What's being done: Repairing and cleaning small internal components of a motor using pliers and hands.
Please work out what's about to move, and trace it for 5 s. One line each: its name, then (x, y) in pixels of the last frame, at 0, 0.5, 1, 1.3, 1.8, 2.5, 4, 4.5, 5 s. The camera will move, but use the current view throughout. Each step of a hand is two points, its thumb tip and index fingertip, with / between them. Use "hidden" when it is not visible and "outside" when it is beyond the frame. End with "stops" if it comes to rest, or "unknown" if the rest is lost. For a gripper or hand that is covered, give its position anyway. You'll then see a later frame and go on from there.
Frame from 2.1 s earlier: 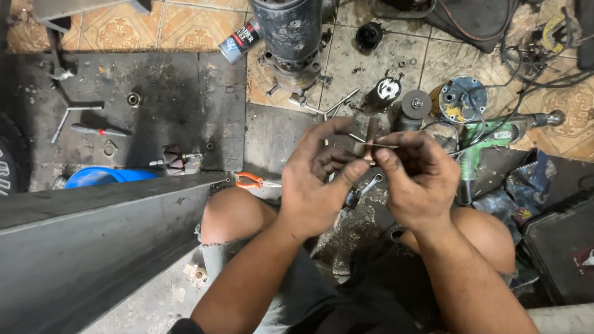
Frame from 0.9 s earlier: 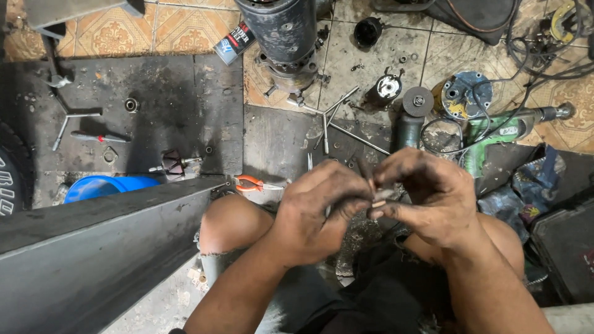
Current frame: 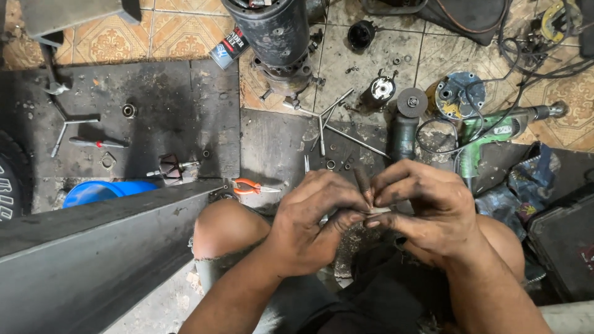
copper bolt with a square white insulating sheet: (371, 205) (377, 221) (372, 205) (359, 201) (369, 188) (364, 194) (367, 194) (372, 203) (370, 218)
left hand: (362, 210)/(364, 206) (359, 218)/(369, 225) (361, 218)/(356, 183) (346, 199)/(341, 185) (356, 191)/(356, 183) (354, 192)/(351, 185) (353, 196)/(354, 182) (359, 206)/(356, 202) (358, 223)/(354, 224)
right hand: (372, 226)/(382, 205) (382, 230)/(382, 220) (376, 216)/(386, 216) (372, 213)/(379, 159) (375, 186)/(390, 184) (371, 189)/(368, 183) (375, 198)/(379, 176) (383, 193)/(382, 191) (388, 203)/(377, 209)

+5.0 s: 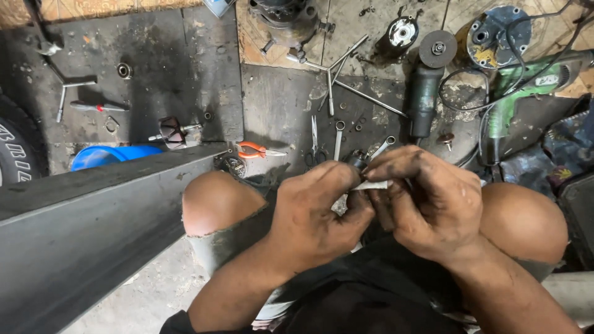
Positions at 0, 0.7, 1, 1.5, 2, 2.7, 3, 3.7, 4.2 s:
copper bolt with a square white insulating sheet: (372, 188) (365, 184) (367, 171) (358, 174) (309, 201) (306, 243) (304, 251) (304, 255) (304, 249)
left hand: (358, 194)/(354, 195) (353, 186)/(342, 193) (356, 181)/(346, 162) (347, 183)/(339, 181) (300, 217)/(290, 214) (298, 254)/(293, 245) (298, 260)/(293, 249) (292, 266)/(291, 259) (293, 255)/(292, 248)
right hand: (394, 172)/(381, 179) (377, 190)/(387, 156) (372, 167)/(382, 159) (372, 166)/(389, 148) (320, 200)/(324, 194) (314, 241)/(316, 230) (314, 251)/(314, 240) (314, 241)/(311, 239) (314, 241)/(314, 235)

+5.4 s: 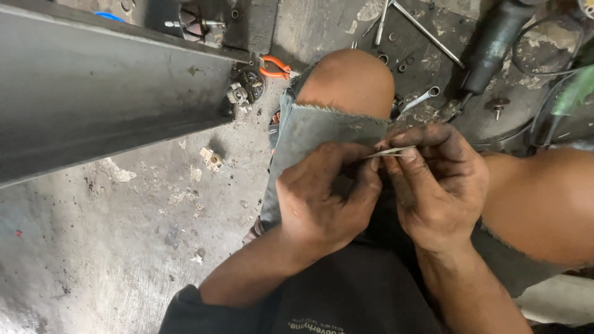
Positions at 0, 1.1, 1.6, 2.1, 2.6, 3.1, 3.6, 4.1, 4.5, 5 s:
copper bolt with a square white insulating sheet: (389, 156) (386, 159) (397, 186) (400, 180) (389, 179) (388, 181) (383, 186) (378, 176) (374, 185) (363, 168)
left hand: (370, 159)/(369, 155) (376, 167)/(374, 158) (383, 185)/(377, 190) (395, 184)/(391, 174) (382, 177)/(376, 174) (381, 189)/(380, 174) (374, 195)/(370, 185) (374, 182)/(372, 178) (370, 189)/(356, 179) (359, 171)/(343, 160)
right hand: (402, 148)/(402, 145) (398, 155)/(405, 152) (403, 172)/(401, 173) (412, 181)/(440, 162) (396, 192)/(429, 164) (392, 190)/(426, 159) (394, 192)/(414, 163) (395, 180)/(421, 153) (385, 191)/(405, 179) (369, 167)/(395, 167)

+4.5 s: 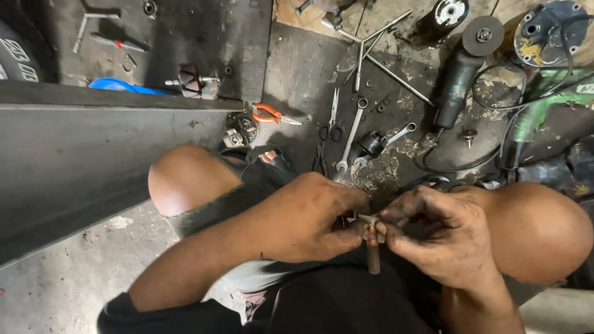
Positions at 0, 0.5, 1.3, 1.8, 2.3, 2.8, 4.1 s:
copper bolt with a square white insulating sheet: (371, 229) (360, 213) (384, 195) (372, 208) (380, 187) (379, 180) (384, 179)
left hand: (369, 235)/(356, 226) (357, 217)/(342, 207) (362, 201)/(364, 192) (358, 208)/(359, 203) (363, 200)/(366, 180) (339, 188)/(368, 171) (370, 180)/(377, 174)
right hand: (381, 232)/(398, 221) (365, 211)/(387, 211) (397, 196)/(421, 183) (382, 207)/(395, 202) (391, 199)/(394, 191) (396, 190)/(391, 191) (384, 190)/(394, 183)

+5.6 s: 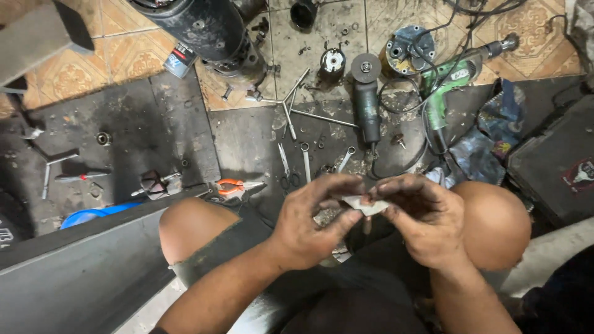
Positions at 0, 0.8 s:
copper bolt with a square white insulating sheet: (367, 204) (352, 185)
left hand: (356, 211)/(358, 179) (343, 198)/(343, 177)
right hand: (382, 204)/(386, 187) (360, 206)/(363, 165)

